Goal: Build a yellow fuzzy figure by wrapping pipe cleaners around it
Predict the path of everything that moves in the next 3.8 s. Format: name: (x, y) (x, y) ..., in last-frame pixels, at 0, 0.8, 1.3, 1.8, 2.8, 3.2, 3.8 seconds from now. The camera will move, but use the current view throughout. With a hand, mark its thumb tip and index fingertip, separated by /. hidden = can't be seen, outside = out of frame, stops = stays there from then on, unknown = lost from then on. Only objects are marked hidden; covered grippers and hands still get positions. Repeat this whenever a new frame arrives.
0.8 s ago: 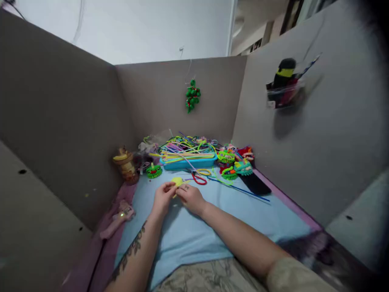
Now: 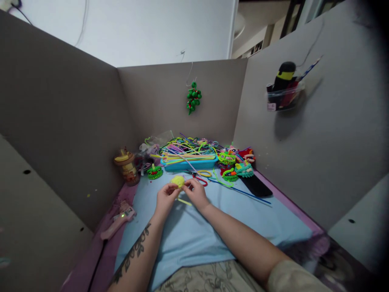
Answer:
right hand: (183, 186)/(184, 186) (184, 189)/(186, 190) (184, 191)/(187, 191) (180, 193)/(181, 189) (182, 189)/(184, 190) (187, 183)/(187, 183) (190, 179)/(191, 184)

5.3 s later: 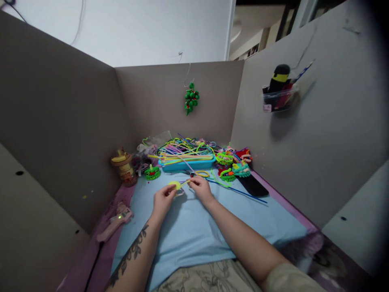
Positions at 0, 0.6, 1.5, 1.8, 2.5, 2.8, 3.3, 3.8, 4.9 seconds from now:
left hand: (177, 190)/(176, 186) (178, 190)/(177, 186) (176, 189)/(176, 185) (177, 189)/(177, 185) (179, 191)/(179, 187) (178, 191)/(178, 186) (174, 188)/(174, 183) (177, 191)/(178, 186) (178, 187)/(171, 178)
right hand: (189, 182)/(186, 182) (188, 181)/(188, 180) (190, 184)/(190, 182) (188, 183)/(191, 182) (190, 186)/(192, 183) (186, 189)/(187, 186) (185, 188)/(185, 181) (181, 192)/(177, 193) (183, 188)/(182, 188)

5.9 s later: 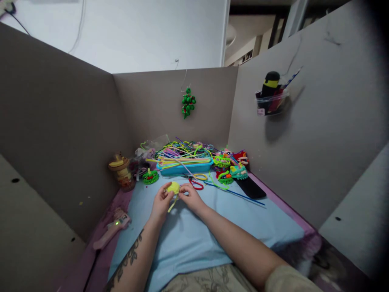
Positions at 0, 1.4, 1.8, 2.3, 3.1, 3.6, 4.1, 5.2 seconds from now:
right hand: (179, 194)/(180, 194) (179, 193)/(178, 195) (178, 196)/(178, 195) (179, 195)/(181, 194) (180, 193)/(180, 194) (178, 191)/(181, 189) (181, 189)/(182, 188) (184, 186)/(185, 187)

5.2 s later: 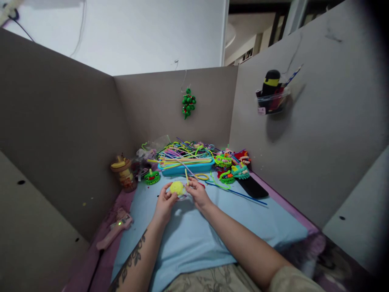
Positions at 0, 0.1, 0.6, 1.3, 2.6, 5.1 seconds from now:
yellow fuzzy pipe cleaner figure: (176, 188) (178, 190) (180, 188) (181, 184) (181, 187) (168, 186)
left hand: (178, 193)/(173, 184) (180, 194)/(174, 185) (178, 193)/(172, 184) (182, 197)/(178, 186) (183, 200)/(179, 187) (171, 190)/(169, 185)
right hand: (185, 186)/(186, 188) (186, 186)/(187, 187) (185, 186)/(186, 191) (183, 186)/(182, 187) (184, 186)/(187, 191) (175, 181)/(176, 184)

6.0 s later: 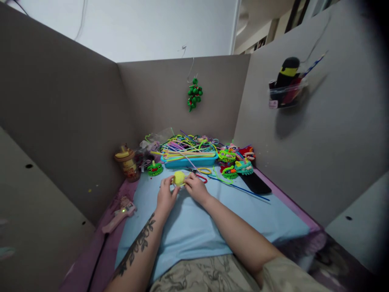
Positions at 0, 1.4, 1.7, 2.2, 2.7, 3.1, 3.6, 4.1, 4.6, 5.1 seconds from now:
yellow fuzzy pipe cleaner figure: (179, 178) (179, 188) (179, 189) (181, 190) (179, 188) (177, 186) (178, 187) (179, 187) stops
left hand: (179, 187)/(175, 177) (182, 193)/(181, 180) (181, 195)/(180, 180) (183, 196)/(182, 182) (182, 195)/(181, 182) (179, 193)/(178, 180) (178, 193)/(179, 180) (179, 194)/(181, 181) stops
right hand: (186, 184)/(181, 184) (189, 185)/(180, 181) (187, 186)/(181, 182) (188, 187)/(183, 186) (189, 184)/(184, 183) (189, 182)/(185, 182) (185, 184)/(183, 183) (184, 191)/(181, 185) stops

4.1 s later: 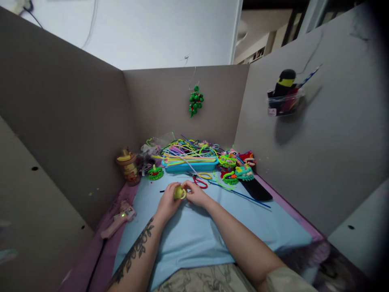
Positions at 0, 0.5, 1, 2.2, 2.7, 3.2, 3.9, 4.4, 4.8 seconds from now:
yellow fuzzy pipe cleaner figure: (179, 192) (181, 193) (182, 192) (182, 184) (185, 181) (186, 179) (175, 186) (176, 189) (177, 191)
left hand: (179, 199)/(181, 186) (180, 200)/(182, 186) (178, 201)/(183, 185) (180, 195)/(180, 196) (180, 198)/(181, 201) (182, 199)/(182, 202) (179, 189)/(173, 179) (179, 191)/(175, 182) (181, 193)/(177, 183)
right hand: (184, 196)/(182, 190) (187, 198)/(181, 188) (186, 197)/(182, 187) (185, 190)/(189, 183) (189, 186)/(192, 180) (191, 182)/(194, 179) (185, 192)/(181, 187) (182, 192)/(181, 188) (182, 192)/(183, 192)

